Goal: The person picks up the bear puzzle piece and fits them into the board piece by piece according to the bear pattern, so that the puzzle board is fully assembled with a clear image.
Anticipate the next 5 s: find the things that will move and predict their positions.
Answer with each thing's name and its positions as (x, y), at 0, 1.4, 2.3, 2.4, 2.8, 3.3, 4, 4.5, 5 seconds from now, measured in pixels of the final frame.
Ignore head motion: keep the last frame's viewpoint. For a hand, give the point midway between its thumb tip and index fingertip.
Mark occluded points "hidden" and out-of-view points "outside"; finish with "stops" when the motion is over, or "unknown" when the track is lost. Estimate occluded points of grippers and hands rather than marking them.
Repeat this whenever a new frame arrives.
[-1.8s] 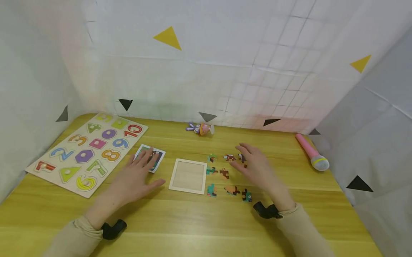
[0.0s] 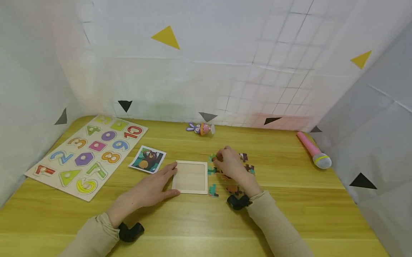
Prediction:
green corner jigsaw piece: (213, 158) (213, 159) (204, 162) (201, 164) (191, 167) (184, 170) stops
right hand: (219, 159) (220, 160) (211, 161) (208, 163) (198, 166) (191, 169) (189, 169) (189, 166) (190, 166)

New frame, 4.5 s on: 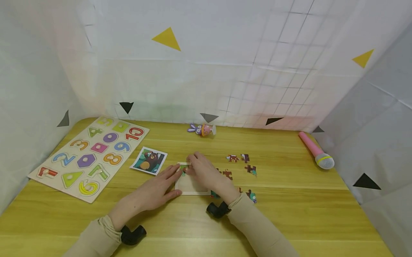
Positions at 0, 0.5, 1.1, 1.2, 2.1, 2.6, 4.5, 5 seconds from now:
right hand: (190, 167) (191, 167) (209, 161) (216, 160) (241, 158) (239, 158) (237, 165) (237, 163)

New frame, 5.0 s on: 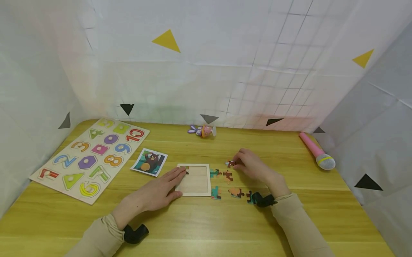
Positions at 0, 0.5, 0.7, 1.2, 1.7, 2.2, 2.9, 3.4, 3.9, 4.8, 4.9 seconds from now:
brown bear-face jigsaw piece: (230, 163) (231, 162) (231, 163) (230, 161) (215, 162) (196, 166) (193, 170) stops
right hand: (238, 164) (238, 163) (238, 163) (238, 161) (221, 162) (204, 166) (199, 171) stops

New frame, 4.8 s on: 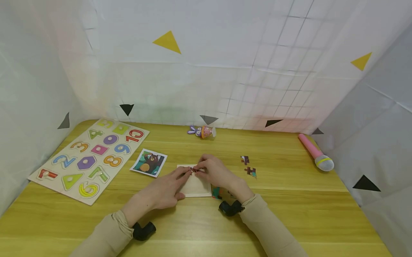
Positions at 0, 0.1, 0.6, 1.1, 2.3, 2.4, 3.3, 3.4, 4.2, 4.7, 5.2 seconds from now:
dark purple corner jigsaw piece: (245, 159) (245, 159) (245, 159) (245, 159) (245, 159) (245, 159) (246, 161) (246, 160) (246, 158) (242, 158) (223, 159)
right hand: (198, 173) (198, 172) (201, 170) (201, 171) (254, 157) (254, 158) (252, 162) (253, 162) (254, 159) (249, 159) (230, 161)

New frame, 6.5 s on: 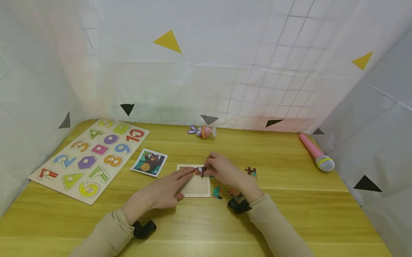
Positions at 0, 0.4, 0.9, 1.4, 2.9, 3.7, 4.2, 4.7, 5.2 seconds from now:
left hand: (193, 183) (202, 183) (205, 185) (206, 185) (202, 183) (202, 183) (202, 183) (195, 182) (187, 184)
right hand: (208, 172) (208, 172) (208, 172) (208, 172) (220, 173) (222, 176) (221, 177) (222, 178) (218, 177)

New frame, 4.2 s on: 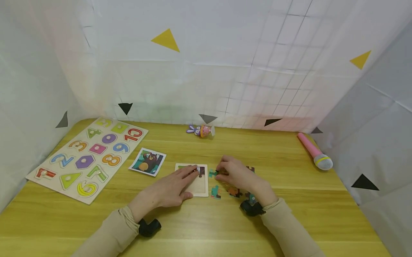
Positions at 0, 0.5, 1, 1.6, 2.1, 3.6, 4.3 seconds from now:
teal and green edge jigsaw piece: (214, 173) (214, 174) (210, 173) (191, 178) (186, 179) stops
left hand: (201, 182) (194, 182) (185, 184) (187, 183) unknown
right hand: (220, 176) (220, 177) (216, 176) (198, 180) (194, 181) (191, 178) (196, 177)

